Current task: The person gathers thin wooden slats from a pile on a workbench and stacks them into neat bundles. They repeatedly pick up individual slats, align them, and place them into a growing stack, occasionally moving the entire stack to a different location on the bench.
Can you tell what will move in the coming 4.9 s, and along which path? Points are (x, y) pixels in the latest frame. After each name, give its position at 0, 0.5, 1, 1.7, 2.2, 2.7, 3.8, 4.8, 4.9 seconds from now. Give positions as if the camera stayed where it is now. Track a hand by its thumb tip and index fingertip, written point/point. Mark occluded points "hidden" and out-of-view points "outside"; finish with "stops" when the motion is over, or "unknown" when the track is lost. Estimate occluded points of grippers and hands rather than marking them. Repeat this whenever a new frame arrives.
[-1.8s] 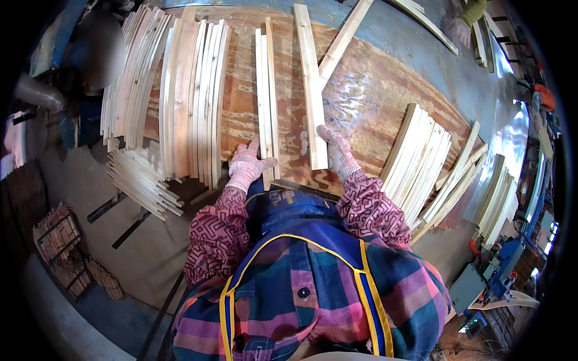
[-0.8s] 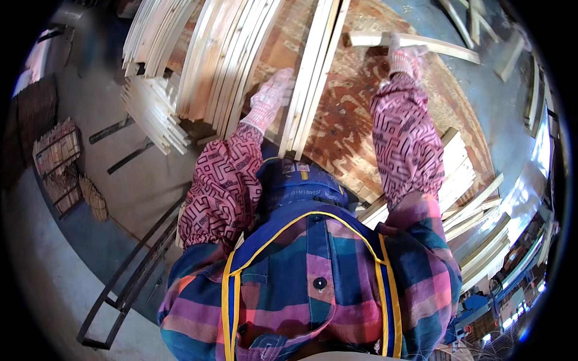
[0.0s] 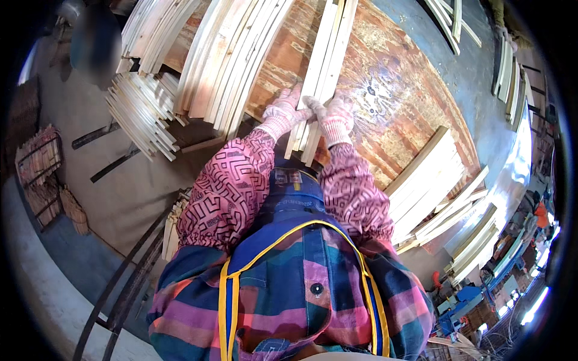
small bundle of pale slats: (316, 72) (324, 96) (320, 92) (318, 81) (385, 121) (406, 145) hidden hidden hidden
yellowish wooden slat: (332, 77) (343, 94) (341, 93) (391, 113) (444, 190) (440, 191) outside hidden hidden
wide stack of pale slats: (426, 185) (426, 185) (426, 185) (426, 185) (426, 185) (426, 185) (426, 185) (423, 200) (424, 198)
left hand: (311, 114)/(295, 84) (304, 96)/(304, 96) (302, 93)/(300, 81) (326, 109)/(297, 70) (375, 148)/(371, 105) (392, 154)/(394, 135) (198, 15)/(190, 6) (383, 222)/(385, 188) (383, 222)/(388, 186)
right hand: (309, 103)/(342, 84) (347, 103)/(338, 101) (332, 115)/(335, 107) (398, 135)/(375, 118) (421, 205)/(420, 194) (431, 198)/(424, 180) (358, 112)/(377, 91) (391, 252)/(395, 251) (394, 249)/(395, 247)

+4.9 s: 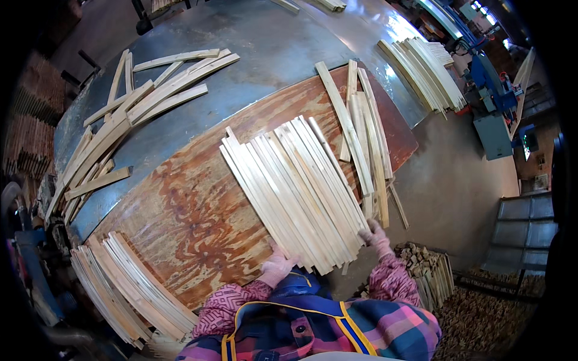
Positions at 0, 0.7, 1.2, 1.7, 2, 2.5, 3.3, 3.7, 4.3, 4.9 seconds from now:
wide stack of pale slats: (296, 194) (288, 80) (291, 27) (290, 27) (301, 19) (294, 15) (275, 16) stops
yellowish wooden slat: hidden hidden hidden hidden hidden hidden (281, 7) (281, 44) (141, 254) (131, 269)
left hand: (300, 256)/(269, 237) (260, 100)/(242, 94) (281, 51)/(264, 39) (266, 31)/(263, 30) (270, 39)/(265, 37) (272, 51)/(269, 46) (263, 80)/(263, 75) (249, 72)/(248, 52) (164, 282)/(157, 283) (155, 294)/(139, 290)
right hand: (362, 230)/(366, 222) (314, 133)/(322, 125) (324, 35)/(326, 40) (308, 17)/(315, 14) (275, 27)/(283, 22) (282, 30)/(280, 26) (294, 17)/(292, 13) (362, 58)/(358, 50) (218, 228)/(217, 225) (152, 188)/(156, 171)

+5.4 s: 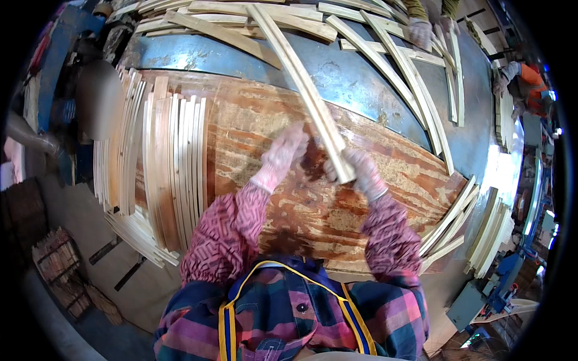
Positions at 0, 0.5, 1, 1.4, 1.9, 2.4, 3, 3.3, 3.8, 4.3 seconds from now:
pair of long pale slats: (303, 86) (220, 118) (170, 141) (170, 141) (174, 152) hidden hidden hidden hidden hidden
brown wooden slat: (226, 36) (224, 33) (266, 103) (274, 139) (259, 143) (225, 142) (220, 124) (221, 134) (224, 111) (227, 134)
pinkish wooden slat: hidden hidden hidden hidden hidden (260, 7) (280, 102) (230, 132) (236, 108) (231, 124)
knotty pale slat: hidden hidden hidden hidden hidden hidden (303, 28) (280, 59) (240, 104) (242, 124)
long pale slat: hidden hidden hidden hidden hidden hidden hidden hidden (255, 6) (232, 1)
left hand: (296, 134)/(298, 128) (232, 177)/(233, 163) (176, 205)/(150, 193) (179, 201)/(148, 188) (214, 205)/(184, 189) (237, 182)/(222, 164) (282, 113)/(283, 108) (243, 178)/(228, 156) (253, 161)/(229, 141) (249, 187)/(240, 166)
right hand: (344, 149)/(333, 154) (280, 74)/(289, 51) (319, 150)/(300, 156) (307, 191)/(289, 193) (274, 224)/(286, 207) (339, 48)/(346, 37) (330, 71)/(341, 53) (318, 92)/(319, 80) (257, 168)/(253, 159) (271, 19)/(284, 4)

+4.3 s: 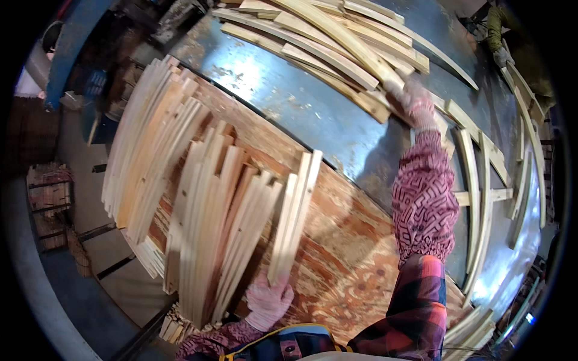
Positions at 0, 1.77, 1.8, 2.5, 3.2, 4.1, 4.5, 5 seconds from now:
brown wooden slat: (282, 226) (281, 261) (281, 261) hidden hidden hidden hidden hidden
pinkish wooden slat: (292, 217) (291, 253) (291, 253) hidden hidden hidden hidden hidden
knotty pale slat: (303, 215) (298, 253) (298, 253) hidden hidden hidden hidden hidden
knotty tan slat: hidden (349, 266) (349, 265) (162, 165) hidden hidden hidden hidden
pair of pale slats: hidden (432, 187) (433, 184) (381, 150) (362, 240) hidden hidden hidden
tan wooden slat: (312, 68) (312, 68) (312, 68) (312, 68) (312, 68) (341, 121) (365, 202) (347, 249)
pale wooden slat: hidden hidden hidden hidden hidden (376, 88) (360, 70) (378, 224)
left hand: (288, 288)/(286, 268) (344, 299)/(344, 288) (343, 299)/(343, 288) (155, 236)/(148, 228) (160, 216)/(141, 196) (310, 307)/(297, 282) (364, 241)/(360, 230) (334, 281)/(336, 266)
right hand: (384, 88)/(401, 71) (444, 227)/(453, 214) (446, 224)/(455, 211) (406, 238)/(420, 210) (303, 276)/(320, 269) (384, 173)/(391, 158) (400, 138)/(418, 117) (387, 285)/(373, 279)

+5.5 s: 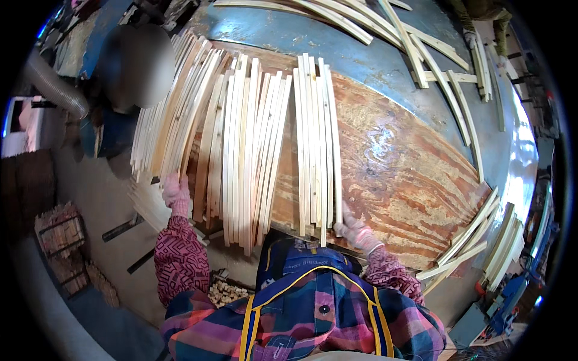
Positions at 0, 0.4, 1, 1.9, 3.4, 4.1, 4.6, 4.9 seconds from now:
tan wooden slat: (194, 122) (199, 109) hidden hidden hidden hidden hidden hidden
pale wooden slat: (330, 15) (330, 15) (333, 59) (341, 111) hidden hidden hidden hidden
rough-edged pale slat: hidden hidden (349, 2) (373, 89) hidden hidden hidden hidden
reddish wooden slat: hidden hidden hidden hidden (201, 115) (223, 104) (227, 101) (213, 103)
knotty wooden slat: hidden hidden hidden hidden (360, 85) (370, 132) (377, 141) (381, 151)
left hand: (182, 175)/(174, 168) (187, 163)/(178, 143) (346, 68)/(342, 65) (386, 134)/(359, 111) (211, 165)/(201, 147) (227, 139)/(229, 130) (221, 144)/(216, 135) (222, 168)/(215, 153)
right hand: (339, 224)/(346, 201) (371, 109)/(375, 98) (376, 86)/(370, 86) (384, 129)/(382, 113) (384, 153)/(387, 139) (350, 206)/(355, 191) (352, 210)/(353, 200) (369, 216)/(362, 216)

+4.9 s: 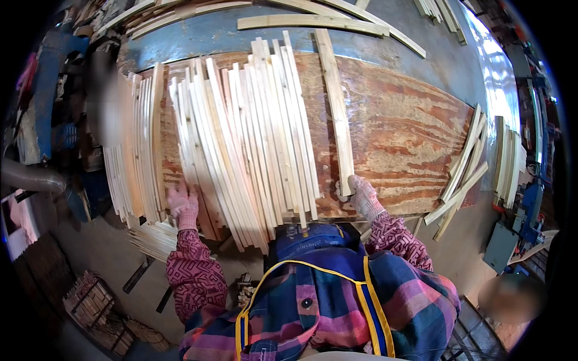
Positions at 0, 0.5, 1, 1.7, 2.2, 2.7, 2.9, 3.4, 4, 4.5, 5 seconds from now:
knotty wooden slat: (337, 108) (333, 103) (298, 94) hidden hidden hidden hidden hidden hidden hidden hidden
pale yellow slat: (314, 22) (314, 22) (323, 50) (321, 70) hidden hidden hidden hidden hidden hidden hidden
yellowish knotty slat: hidden (357, 16) (357, 16) (370, 64) (318, 97) (318, 97) (318, 97) (318, 97) (318, 97) hidden hidden
long tan slat: hidden hidden (298, 4) (298, 4) (290, 27) (253, 79) (260, 77) (159, 134) (155, 130) stops
pair of pale slats: hidden hidden hidden hidden outside (340, 11) (374, 72) (385, 98) (330, 90) (346, 124) (346, 124)
broad pale slat: hidden hidden hidden hidden hidden hidden hidden hidden hidden (230, 3) (232, 15)
left hand: (193, 186)/(181, 176) (343, 149)/(332, 128) (349, 94)/(343, 92) (344, 104)/(347, 78) (283, 62)/(263, 58) (250, 60)/(246, 58) (261, 72)/(255, 67) (177, 193)/(165, 183) (203, 147)/(183, 138) (269, 120)/(253, 105) (250, 29)/(254, 31)
right hand: (349, 178)/(343, 179) (370, 104)/(368, 95) (362, 70)/(358, 66) (409, 122)/(412, 119) (352, 46)/(356, 24) (388, 59)/(394, 43) (388, 137)/(406, 125) (387, 158)/(403, 141) (330, 160)/(349, 130) (349, 129)/(353, 107) (281, 19)/(276, 13)

